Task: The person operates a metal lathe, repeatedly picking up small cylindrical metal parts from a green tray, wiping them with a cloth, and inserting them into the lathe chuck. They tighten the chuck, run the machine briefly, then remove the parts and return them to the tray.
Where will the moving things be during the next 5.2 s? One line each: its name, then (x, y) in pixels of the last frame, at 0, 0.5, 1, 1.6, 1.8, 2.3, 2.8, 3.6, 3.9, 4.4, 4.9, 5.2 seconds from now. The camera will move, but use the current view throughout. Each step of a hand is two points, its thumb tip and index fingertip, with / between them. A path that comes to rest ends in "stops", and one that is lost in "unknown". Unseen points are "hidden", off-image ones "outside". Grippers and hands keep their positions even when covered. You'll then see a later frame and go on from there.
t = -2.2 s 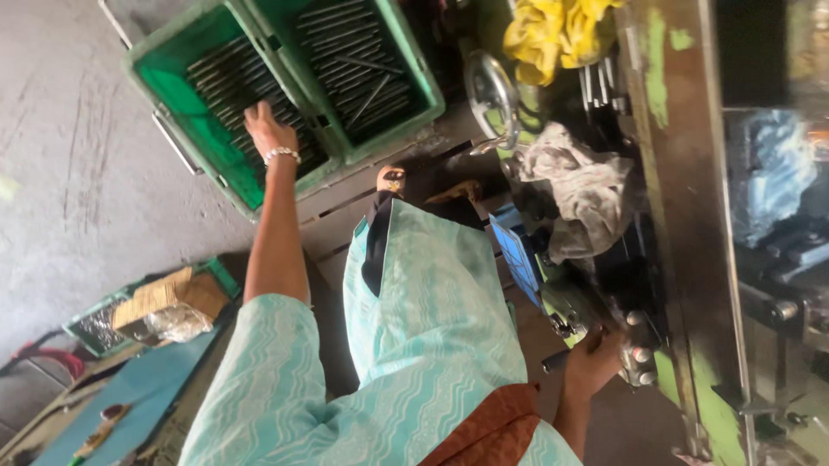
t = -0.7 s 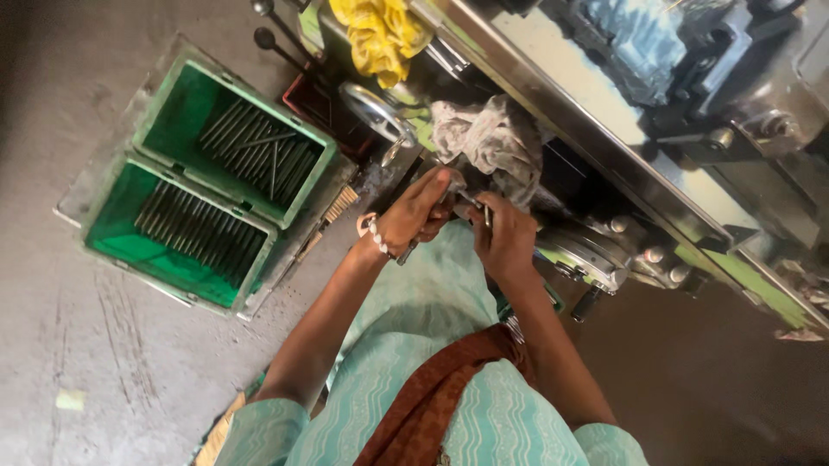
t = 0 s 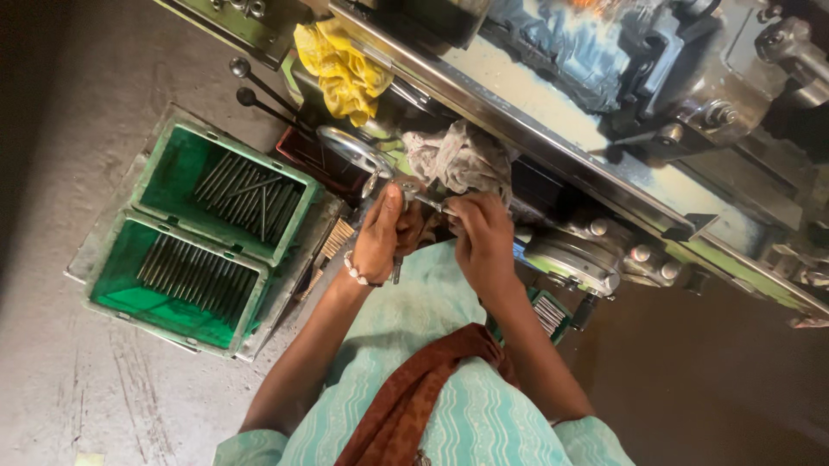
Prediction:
steel rod: (400, 243) hidden hidden (411, 251) hidden hidden hidden (527, 178) hidden hidden hidden (629, 110)
small metal wrench: (438, 206) (455, 199) (470, 193) (480, 198) (484, 199) (495, 205) (492, 165) (603, 152) (632, 147) (683, 127) (745, 103) hidden
metal clamp collar: (407, 190) (427, 214) (407, 188) (422, 190) (426, 191) (434, 178) (443, 144) (561, 125) (591, 118) (655, 93) (702, 68) (655, 53)
left hand: (390, 188)/(419, 192) (438, 224)/(421, 191) (414, 194)/(414, 197) (432, 183)/(439, 208) (465, 206)/(434, 213) (475, 197)/(458, 211) (472, 152)/(454, 176) (582, 131)/(550, 157) (611, 131)/(579, 154) (678, 102)/(643, 126) (733, 78)/(686, 107) (667, 58)/(649, 78)
right hand: (461, 218)/(450, 200) (456, 201)/(453, 208) (502, 188)/(495, 191) (478, 211)/(477, 201) (476, 214)/(476, 210) (497, 200)/(511, 207) (499, 165)/(504, 181) (617, 156)/(604, 176) (648, 150)/(629, 157) (696, 127)/(678, 142) (767, 99)/(739, 120) (799, 124)/(779, 147)

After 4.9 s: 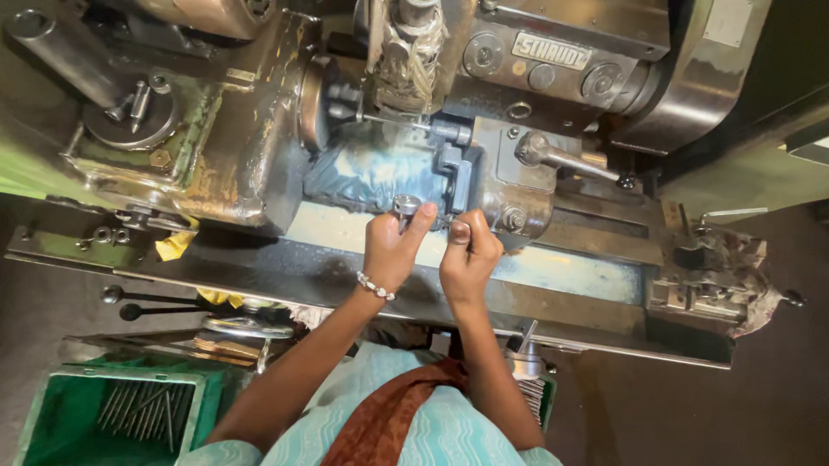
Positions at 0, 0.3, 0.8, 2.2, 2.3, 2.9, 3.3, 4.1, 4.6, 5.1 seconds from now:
steel rod: hidden (409, 220) (401, 170) (428, 147) (425, 134) (417, 114) (420, 115) (416, 109) (420, 115) (420, 115)
steel rod: (394, 122) (394, 122) (394, 122) (416, 162) (411, 153) (401, 141) (405, 144) (401, 134) (394, 151) (308, 255)
metal clamp collar: (407, 206) (400, 183) (382, 148) (394, 137) (387, 132) (378, 116) (376, 120) (371, 113) (368, 116) hidden
metal clamp collar: (359, 114) (359, 114) (359, 114) (388, 132) (380, 133) (368, 128) (373, 132) (369, 132) (367, 127) (308, 247)
steel tailstock lever with black knob: (579, 166) (579, 166) (591, 168) (581, 159) (582, 156) (584, 158) (586, 155) (576, 150) (594, 148) (594, 148)
left hand: (431, 206)/(419, 234) (411, 185)/(409, 202) (396, 149)/(395, 154) (402, 140)/(405, 134) (398, 139)/(397, 130) (389, 124)/(381, 119) (387, 128)/(384, 121) (382, 121)/(379, 112) (386, 131)/(384, 130) (336, 261)/(324, 254)
right hand: (458, 216)/(456, 233) (532, 196)/(534, 215) (626, 189)/(639, 185) (618, 180)/(625, 179) (617, 178)/(627, 178) (618, 182)/(631, 181) (624, 178)/(634, 176) (601, 187)/(614, 184) (679, 261)/(677, 264) (513, 316)/(519, 305)

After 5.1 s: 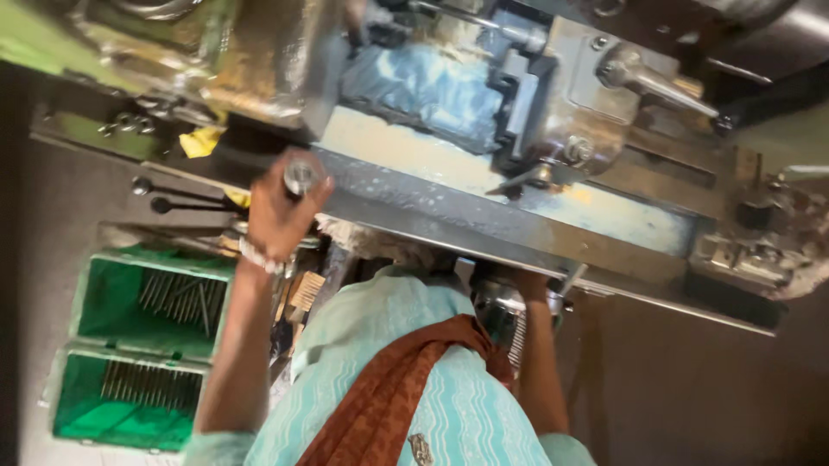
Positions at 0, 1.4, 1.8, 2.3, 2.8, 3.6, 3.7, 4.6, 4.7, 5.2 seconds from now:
steel rod: (299, 179) (140, 385) (144, 385) (150, 381) hidden hidden hidden hidden hidden hidden
small metal wrench: hidden hidden hidden hidden (272, 296) (382, 313) (384, 314) hidden hidden hidden
metal clamp collar: (301, 175) (183, 384) (194, 397) (197, 342) (255, 296) hidden hidden hidden hidden hidden
left hand: (332, 183)/(318, 172) (193, 368)/(180, 377) (199, 379)/(187, 393) (184, 343)/(186, 355) (201, 350)/(174, 344) (200, 317)/(203, 313) (206, 327)/(200, 317) (192, 293)/(177, 290) (198, 292)/(179, 293) (217, 301)/(189, 315)
right hand: (510, 254)/(518, 243) (237, 341)/(238, 353) (252, 336)/(255, 347) (218, 332)/(229, 356) (266, 298)/(280, 287) (375, 312)/(379, 308) (376, 313)/(380, 308) (416, 315)/(419, 308) stops

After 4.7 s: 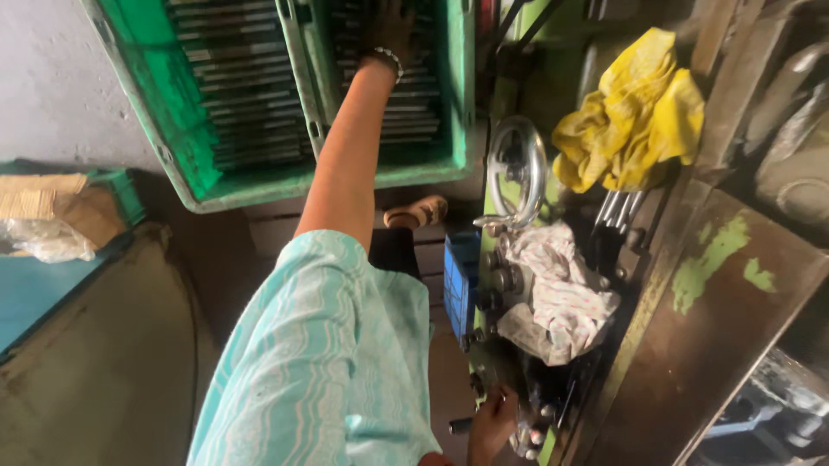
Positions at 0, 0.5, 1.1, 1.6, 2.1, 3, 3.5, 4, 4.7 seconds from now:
left hand: (419, 45)/(409, 7) (432, 106)/(397, 55) (438, 80)/(409, 26) (407, 129)/(399, 72) (401, 31)/outside (418, 43)/(408, 17) (425, 96)/(399, 47) (433, 59)/(408, 14) (410, 52)/(397, 3)
right hand: (495, 389)/(501, 386) (495, 382)/(498, 379) (489, 371)/(492, 368) (491, 363)/(495, 360) (482, 379)/(488, 371) (471, 382)/(478, 379) (488, 370)/(493, 367) stops

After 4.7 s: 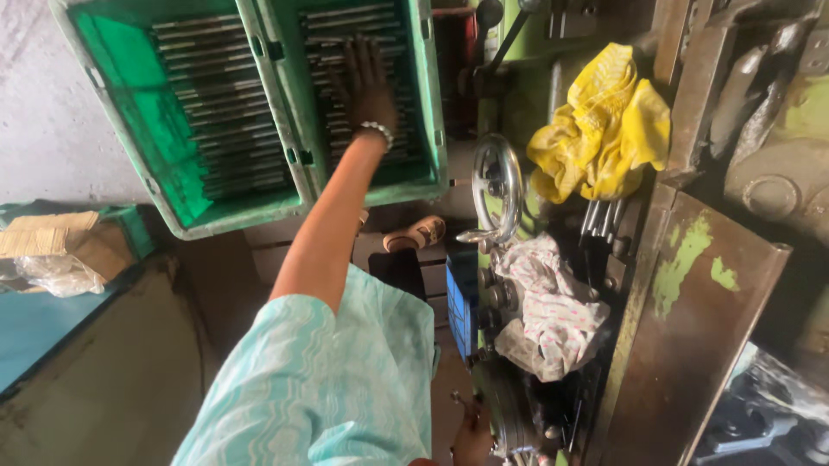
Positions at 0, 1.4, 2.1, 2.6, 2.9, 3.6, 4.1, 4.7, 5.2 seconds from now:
small metal wrench: (466, 408) (453, 409) (455, 407) (462, 422) (460, 413) (464, 416) (504, 412) (592, 402) outside
metal clamp collar: (455, 396) (443, 399) (444, 397) (451, 410) (452, 402) (454, 405) (491, 395) (576, 374) outside
left hand: (388, 82)/(372, 37) (365, 126)/(373, 108) (366, 125)/(366, 82) unknown
right hand: (470, 399)/(479, 392) (457, 402)/(460, 400) (459, 401)/(462, 400) (469, 412)/(470, 409) (466, 407)/(466, 407) (468, 410)/(468, 409) (477, 405)/(479, 401) (599, 417)/(599, 408) outside

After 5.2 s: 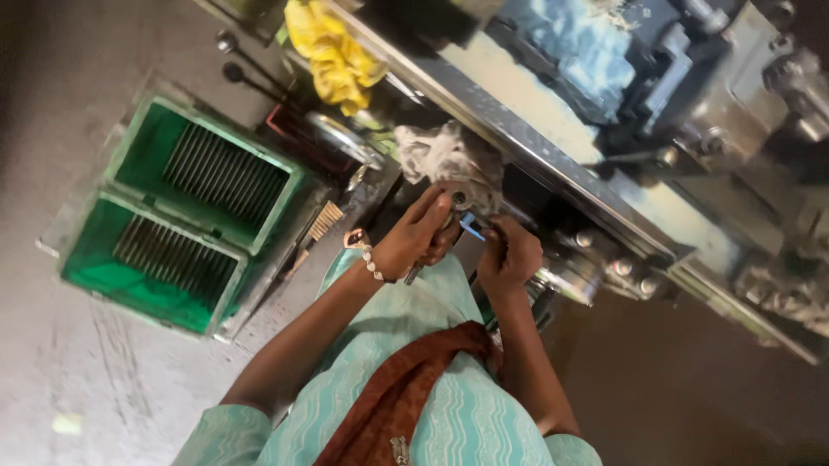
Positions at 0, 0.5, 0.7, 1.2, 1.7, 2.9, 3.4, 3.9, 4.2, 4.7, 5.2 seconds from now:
steel rod: hidden hidden hidden hidden hidden outside outside (637, 13) (643, 19) (649, 22) (654, 15)
steel rod: (433, 243) (510, 235) (566, 225) (587, 206) (608, 189) (672, 146) (617, 41) (578, 38) (598, 11) (606, 17) (611, 12)
small metal wrench: (487, 224) (559, 237) (579, 242) (625, 219) (680, 192) (758, 136) hidden hidden hidden hidden hidden
metal clamp collar: hidden hidden hidden hidden hidden outside outside outside (598, 2) (597, 7) hidden
metal clamp collar: (460, 198) (535, 205) (576, 222) (590, 222) (651, 159) (716, 104) (592, 3) (555, 8) outside stops
steel tailstock lever with black knob: (806, 101) (806, 101) (806, 101) (806, 101) (806, 101) (806, 101) (769, 152) (750, 159) (755, 157) (756, 163) (762, 158)
left hand: (444, 196)/(464, 192) (527, 200)/(538, 205) (580, 231)/(578, 209) (597, 241)/(585, 216) (651, 136)/(641, 181) (727, 115)/(694, 127) (629, 11)/(623, 15) (588, 3)/outside (589, 4)/outside (590, 1)/outside outside
right hand: (491, 223)/(493, 217) (562, 238)/(572, 234) (587, 247)/(577, 244) (613, 236)/(609, 246) (675, 202)/(706, 203) (781, 156)/(751, 170) (799, 179)/(809, 176) (781, 190)/(793, 194) (784, 189)/(798, 194) (782, 194)/(794, 199) (783, 191)/(797, 192)

